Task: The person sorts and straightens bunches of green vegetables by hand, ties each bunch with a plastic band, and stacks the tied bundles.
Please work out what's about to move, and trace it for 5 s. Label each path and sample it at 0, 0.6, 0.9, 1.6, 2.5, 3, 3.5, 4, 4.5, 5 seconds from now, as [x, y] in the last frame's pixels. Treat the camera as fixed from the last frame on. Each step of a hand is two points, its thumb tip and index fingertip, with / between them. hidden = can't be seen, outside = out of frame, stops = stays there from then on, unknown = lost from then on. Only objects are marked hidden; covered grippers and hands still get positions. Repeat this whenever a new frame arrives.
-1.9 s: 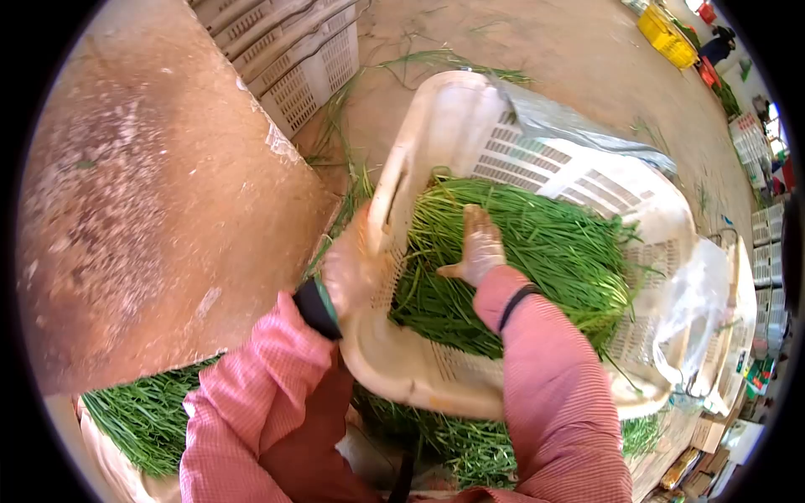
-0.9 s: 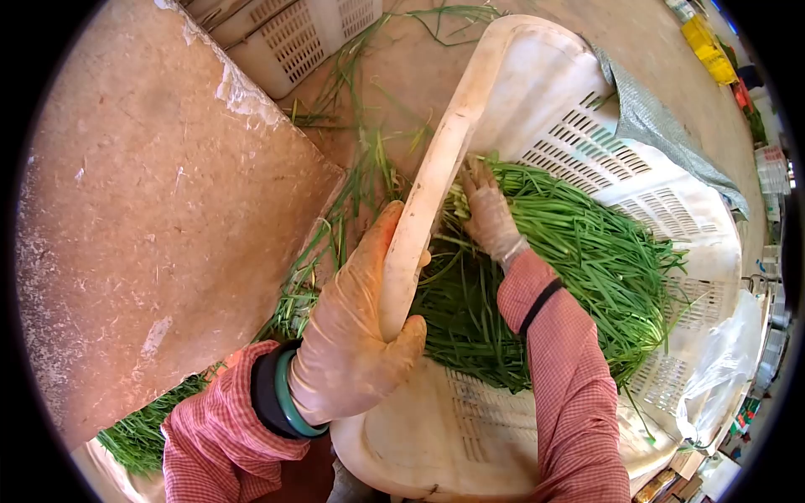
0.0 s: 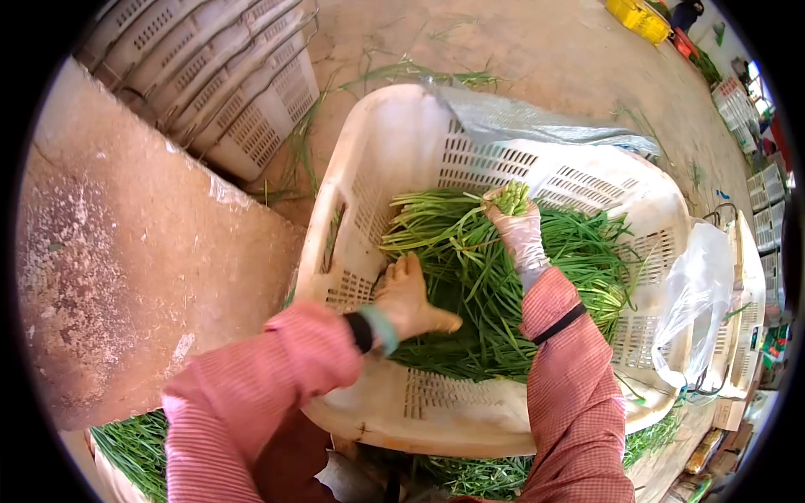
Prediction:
bunch of long green chives: [503, 245] [517, 237] [544, 238] hidden hidden outside outside outside outside hidden
left hand: [452, 324]/[413, 248] [514, 256]/[495, 208] [430, 261]/[430, 221] unknown
right hand: [485, 205]/[490, 194] [497, 214]/[506, 198] [542, 209]/[550, 199] unknown

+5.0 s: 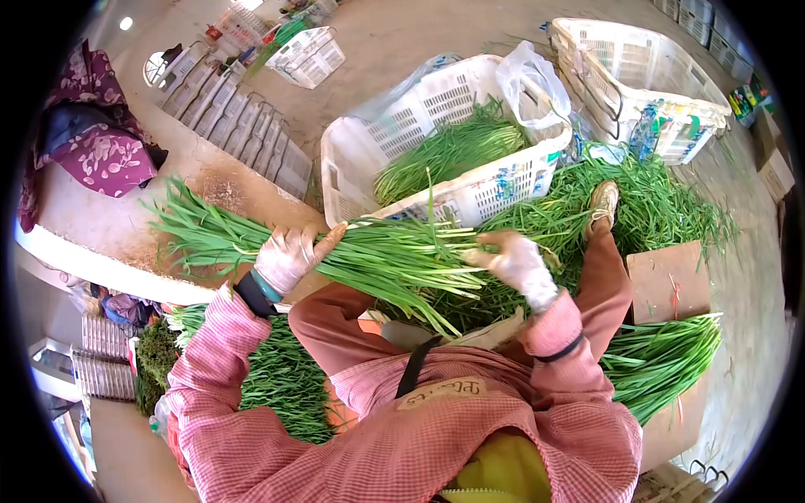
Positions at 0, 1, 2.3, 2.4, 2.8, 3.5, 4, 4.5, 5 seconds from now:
bunch of long green chives: [327, 251] [346, 331] [372, 336] [370, 336] [376, 348] [371, 361] [393, 365] [387, 349] [378, 347]
left hand: [305, 244]/[343, 224] [339, 386]/[354, 358] [386, 396]/[383, 373] [384, 399]/[382, 375] [382, 396]/[387, 373] [369, 404]/[379, 382] [378, 417]/[384, 398] [382, 389]/[370, 367] [354, 385]/[352, 363]
right hand: [474, 252]/[485, 241] [525, 205]/[518, 207] [400, 317]/[418, 279] [400, 321]/[406, 311] [526, 221]/[521, 219] [525, 226]/[518, 221] [471, 217]/[462, 228] [413, 317]/[419, 300] [522, 235]/[530, 220]

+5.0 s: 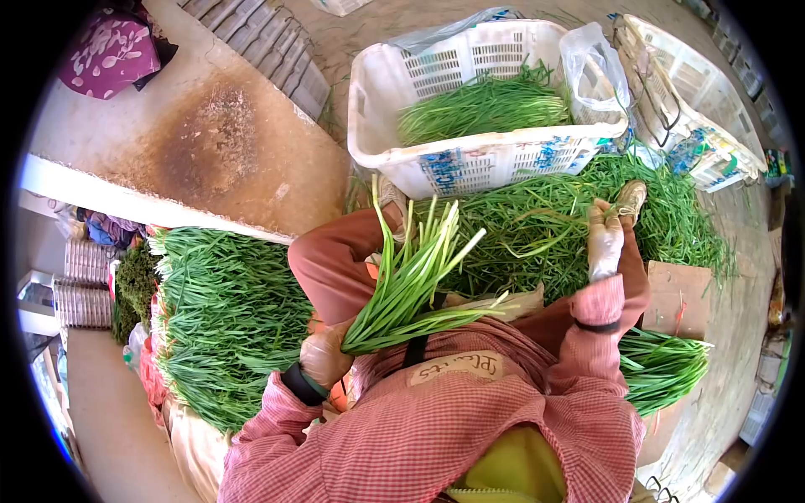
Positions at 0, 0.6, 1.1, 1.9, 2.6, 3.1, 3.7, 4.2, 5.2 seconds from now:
bunch of long green chives: [396, 302] [384, 301] [451, 275] [465, 295] [464, 299] [447, 297] [461, 298] [438, 299] [461, 286]
left hand: [363, 343]/[364, 318] [345, 347]/[366, 323] [390, 347]/[429, 331] [452, 333]/[463, 308] [457, 342]/[467, 317] [446, 334]/[458, 307] [436, 336]/[466, 310] [449, 359]/[466, 311] [454, 355]/[470, 308]
right hand: [576, 212]/[585, 199] [570, 227]/[590, 218] [514, 238]/[505, 239] [575, 150]/[567, 162] [521, 188]/[512, 191] [500, 253]/[497, 262] [486, 317]/[486, 275] [594, 176]/[590, 177] [483, 275]/[486, 246]

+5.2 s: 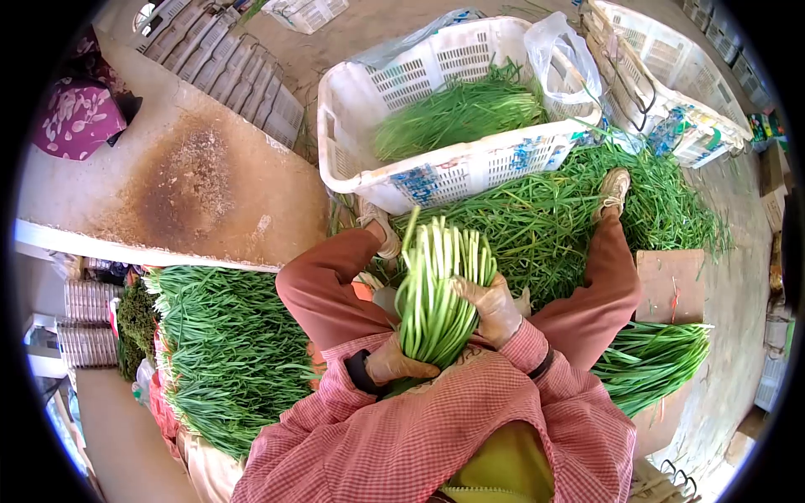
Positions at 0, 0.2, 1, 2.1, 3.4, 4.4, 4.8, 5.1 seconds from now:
bunch of long green chives: [436, 308] [432, 308] [427, 311] [396, 320] [451, 159] [437, 163] [434, 178] [431, 181]
left hand: [435, 375]/[449, 328] [421, 373]/[439, 339] [411, 287]/[417, 270] [407, 259]/[419, 252] [508, 224]/[520, 212] [432, 247]/[450, 237] [437, 267]/[446, 257] [434, 275]/[433, 270]
right hand: [456, 296]/[458, 266] [462, 282]/[456, 256] [469, 259]/[432, 233] [413, 219]/[411, 208] [541, 233]/[530, 222] [491, 146]/[506, 118] [527, 166]/[525, 166] [552, 258]/[559, 232]

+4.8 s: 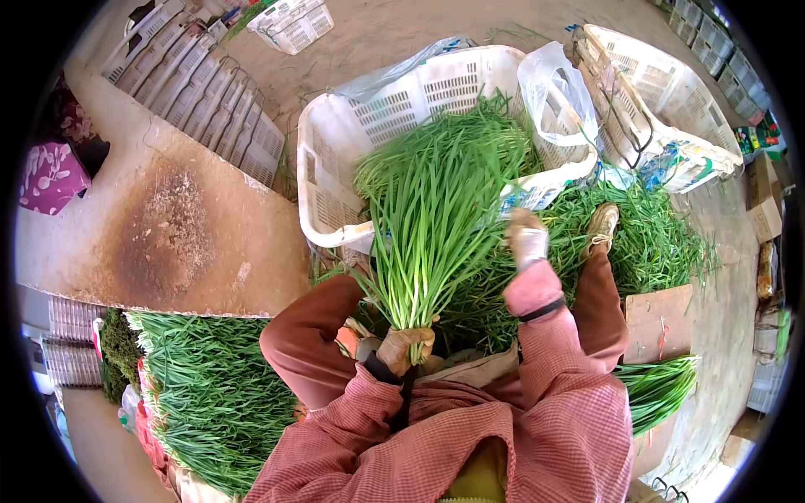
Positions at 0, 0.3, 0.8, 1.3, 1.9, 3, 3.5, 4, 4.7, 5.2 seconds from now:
bunch of long green chives: [421, 239] [419, 243] [366, 386] [254, 297] [198, 304] [306, 410] [398, 380] [396, 373] [382, 363] [368, 278]
left hand: [426, 334]/[435, 321] [423, 341]/[422, 336] [350, 422]/[354, 412] [267, 324]/[269, 264] [217, 366]/[236, 329] [310, 471]/[320, 439] [395, 428]/[422, 401] [422, 359]/[436, 332] [416, 284]/[439, 267] [320, 169]/[316, 144]
right hand: [519, 220]/[516, 219] [541, 312]/[549, 286] [385, 383]/[349, 351] [232, 302]/[230, 254] [172, 186]/[192, 192] [431, 286]/[419, 282] [427, 318]/[408, 298] [417, 335]/[409, 286] [400, 253]/[408, 186] [523, 303]/[585, 228]

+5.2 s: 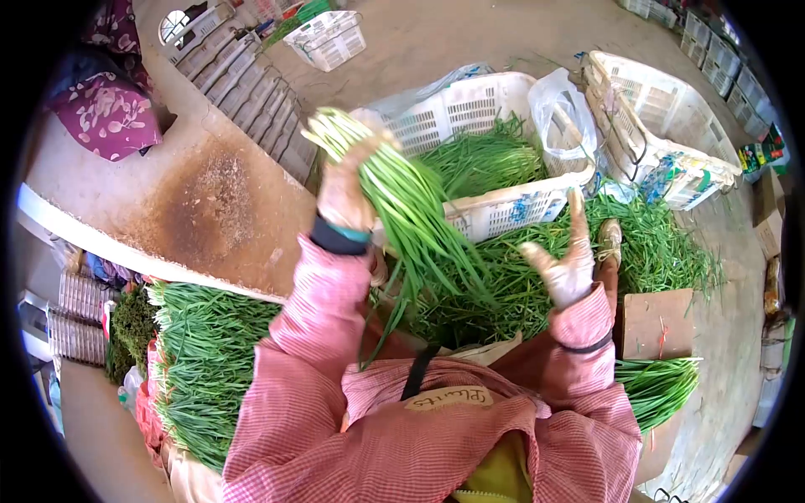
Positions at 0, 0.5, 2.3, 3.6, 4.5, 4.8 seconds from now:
white plastic basket with bags attached: [468, 160] [468, 160] [465, 170] [486, 171] stops
bunch of long green chives: [402, 220] [493, 288] [552, 276] [708, 448] [656, 397] [655, 392]
bunch of trimmed green chives: [654, 389] [654, 389] [654, 389] [654, 389] [633, 391] [632, 389]
left hand: [379, 140]/[376, 127] [359, 135]/[374, 106] [380, 135]/[377, 120] [712, 264]/[694, 264] [666, 404]/[675, 353] [651, 388]/[668, 361]
right hand: [519, 258]/[568, 204] [474, 311]/[471, 283] [543, 296]/[534, 273] [727, 425]/[724, 413] [687, 392]/[679, 400] [667, 381]/[673, 395]

